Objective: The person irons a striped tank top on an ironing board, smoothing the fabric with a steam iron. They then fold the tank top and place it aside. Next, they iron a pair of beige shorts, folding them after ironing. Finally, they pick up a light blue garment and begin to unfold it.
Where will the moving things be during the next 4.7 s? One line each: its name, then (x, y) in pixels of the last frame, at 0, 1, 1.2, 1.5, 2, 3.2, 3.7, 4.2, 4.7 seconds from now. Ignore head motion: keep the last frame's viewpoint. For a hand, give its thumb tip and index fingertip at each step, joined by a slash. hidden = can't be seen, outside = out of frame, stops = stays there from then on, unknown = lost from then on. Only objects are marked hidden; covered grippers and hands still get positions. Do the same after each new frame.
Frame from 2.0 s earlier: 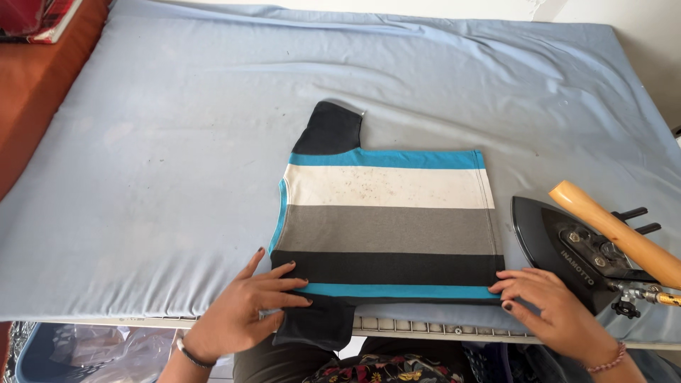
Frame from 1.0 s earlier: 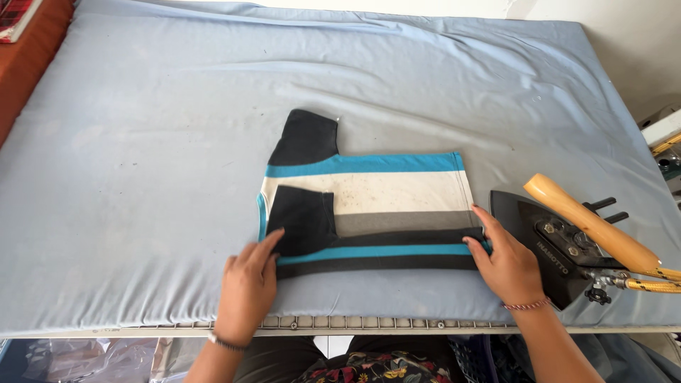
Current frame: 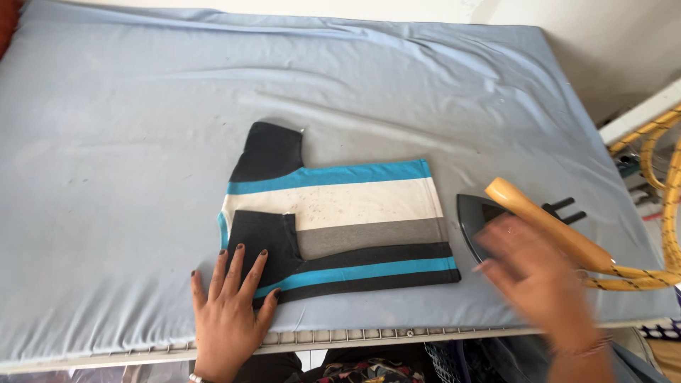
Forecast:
striped shirt with blue collar: (335, 228) (335, 228) (335, 228) (335, 228) (335, 228) (335, 228) (335, 228) (335, 228) (348, 216)
black steam iron with wooden handle: (521, 236) (361, 284) (345, 282) (392, 284) (311, 281) (258, 246) (423, 240) (453, 197) (453, 197)
left hand: (273, 291)/(261, 253) (280, 294)/(263, 256) (278, 294)/(259, 255) (269, 298)/(240, 259) (259, 302)/(218, 261) (255, 301)/(218, 263) (255, 303)/(218, 267) (239, 238)/(221, 213) (234, 233)/(233, 227)
right hand: (481, 267)/(485, 238) (384, 282)/(353, 266) (366, 285)/(329, 259) (418, 286)/(387, 246) (343, 286)/(309, 254) (278, 227)/(242, 192) (436, 230)/(429, 195) (414, 216)/(404, 197) (288, 231)/(295, 217)

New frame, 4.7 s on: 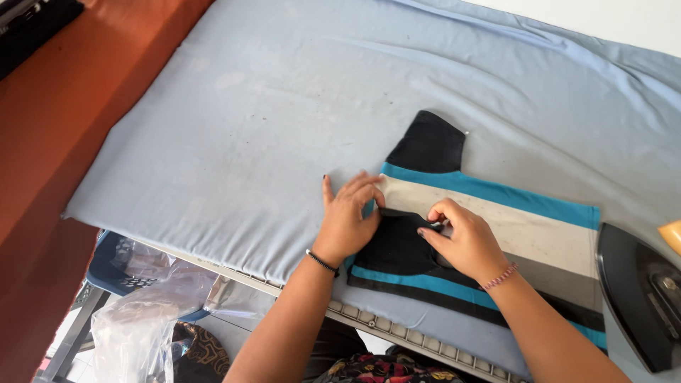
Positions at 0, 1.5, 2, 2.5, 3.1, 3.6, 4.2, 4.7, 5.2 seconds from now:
striped shirt with blue collar: (495, 247) (474, 241) (474, 241) (474, 241) (474, 241) (474, 241) (476, 250) (478, 257) (496, 275)
black steam iron with wooden handle: (651, 293) hidden (433, 294) (419, 266) (463, 242) (640, 288) outside stops
left hand: (374, 214)/(377, 208) (370, 278)/(371, 260) (369, 276)/(365, 259) (369, 279)/(364, 265) (370, 275)/(368, 264) (366, 273)/(364, 265) (421, 145)/(404, 129) (415, 147)/(427, 138) (390, 228)/(409, 225)

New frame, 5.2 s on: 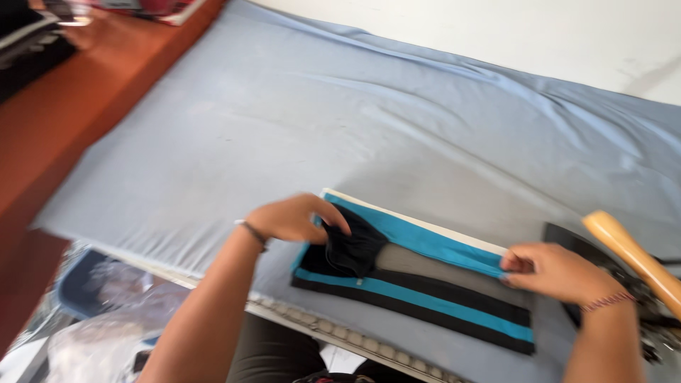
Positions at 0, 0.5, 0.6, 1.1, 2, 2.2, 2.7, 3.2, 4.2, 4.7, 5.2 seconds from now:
striped shirt with blue collar: (417, 268) (397, 262) (396, 270) stops
black steam iron with wooden handle: (617, 271) (617, 271) (617, 271) (617, 271) (480, 263) (459, 248) (403, 239) (353, 211) (353, 218) (356, 218) (359, 249)
left hand: (318, 231)/(337, 227) (311, 191)/(306, 186) (327, 203)/(323, 177) (346, 251)/(340, 208) (351, 250)/(338, 205) (352, 251)/(334, 203) (356, 253)/(333, 203) (307, 225)/(296, 179) (329, 271)/(330, 260) (322, 277)/(328, 273) (325, 277)/(313, 282)
right hand: (509, 268)/(510, 265) (499, 242)/(502, 245) (481, 235)/(485, 217) (512, 287)/(522, 253) (516, 258)/(510, 225) (486, 249)/(476, 215) (434, 231)/(423, 199) (385, 203)/(374, 177) (384, 197)/(372, 172) (384, 196)/(373, 170) (391, 239)/(373, 211)

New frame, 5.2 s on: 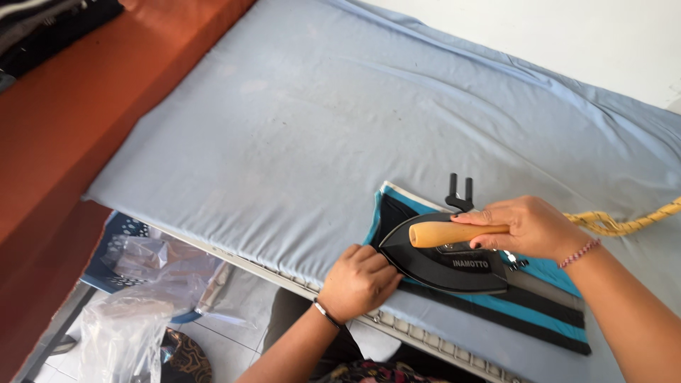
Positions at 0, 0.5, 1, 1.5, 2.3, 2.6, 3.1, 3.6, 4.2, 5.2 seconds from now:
striped shirt with blue collar: (473, 301) (473, 301) (473, 301) (473, 301) (477, 271) (478, 273) (423, 258) (435, 252) (517, 311) (514, 302)
black steam iron with wooden handle: (449, 253) (450, 261) (444, 222) (603, 297) (679, 327) (679, 327) (679, 327) (679, 327) (679, 327) (668, 329)
left hand: (399, 277)/(387, 280) (397, 277)/(382, 285) (393, 277)/(377, 287) (387, 276)/(376, 286) (453, 273)/(449, 227) (464, 272)/(454, 224) (389, 209)/(401, 201) (399, 222)/(406, 200) (479, 269)/(497, 228) (465, 284)/(473, 252)
right hand: (471, 246)/(453, 216) (474, 256)/(455, 228) (459, 208)/(453, 179) (631, 293)/(641, 262) (547, 288)/(575, 292) (563, 275)/(576, 274) (414, 211)/(418, 201) (481, 233)/(490, 231) (566, 330)/(589, 302) outside

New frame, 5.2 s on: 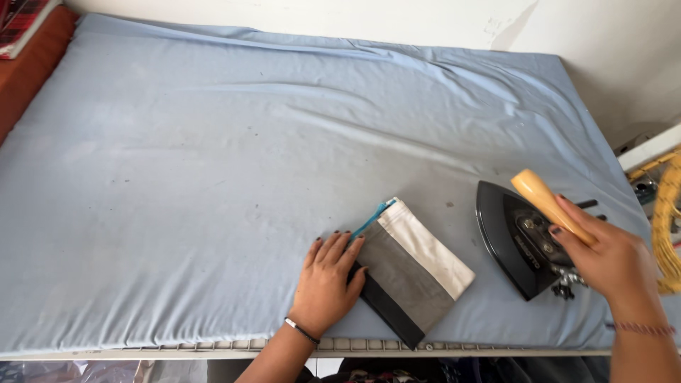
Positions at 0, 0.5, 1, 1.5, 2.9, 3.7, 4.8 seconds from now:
striped shirt with blue collar: (406, 272) (406, 272) (406, 272) (406, 272) (406, 272) (409, 277) (374, 251)
black steam iron with wooden handle: (532, 236) (436, 274) (421, 253) (420, 287) (439, 260) (542, 269) (542, 269)
left hand: (363, 269)/(360, 236) (361, 270)/(355, 235) (351, 263)/(352, 235) (336, 243)/(335, 216) (344, 267)/(356, 249) (347, 270)/(357, 249) (361, 294)/(358, 258)
right hand: (553, 234)/(562, 198) (454, 266)/(449, 230) (451, 251)/(432, 217) (447, 287)/(433, 249) (463, 254)/(453, 215) (446, 308)/(468, 316) (409, 318)/(396, 264)

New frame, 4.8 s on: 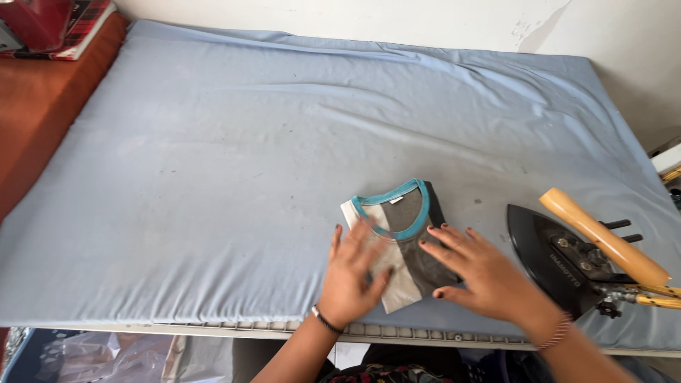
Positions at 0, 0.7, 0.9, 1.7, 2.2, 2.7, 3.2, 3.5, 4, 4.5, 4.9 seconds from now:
striped shirt with blue collar: (401, 245) (401, 245) (401, 245) (401, 245) (401, 245) (401, 245) (401, 245) (401, 245) (401, 245) (414, 235) (394, 243)
black steam iron with wooden handle: (569, 257) (559, 254) (534, 254) (444, 216) (428, 264) (420, 251) (434, 262) (419, 215) (531, 243) (512, 213) hidden
left hand: (386, 273)/(383, 238) (407, 325)/(413, 282) (408, 326)/(413, 288) (399, 323)/(404, 301) (402, 315)/(400, 304) (399, 304)/(396, 300) (395, 300)/(391, 288) (391, 303)/(384, 298) (400, 312)/(400, 290) (397, 302)/(404, 287) (370, 284)/(376, 267)
right hand: (432, 298)/(421, 246) (580, 247)/(579, 211) (561, 255)/(562, 221) (456, 207)/(445, 170) (451, 261)/(427, 229) (437, 248)/(408, 214) (451, 257)/(437, 223) (429, 202)/(413, 168) (518, 248)/(510, 217) (465, 248)/(448, 237) (463, 238)/(449, 230)

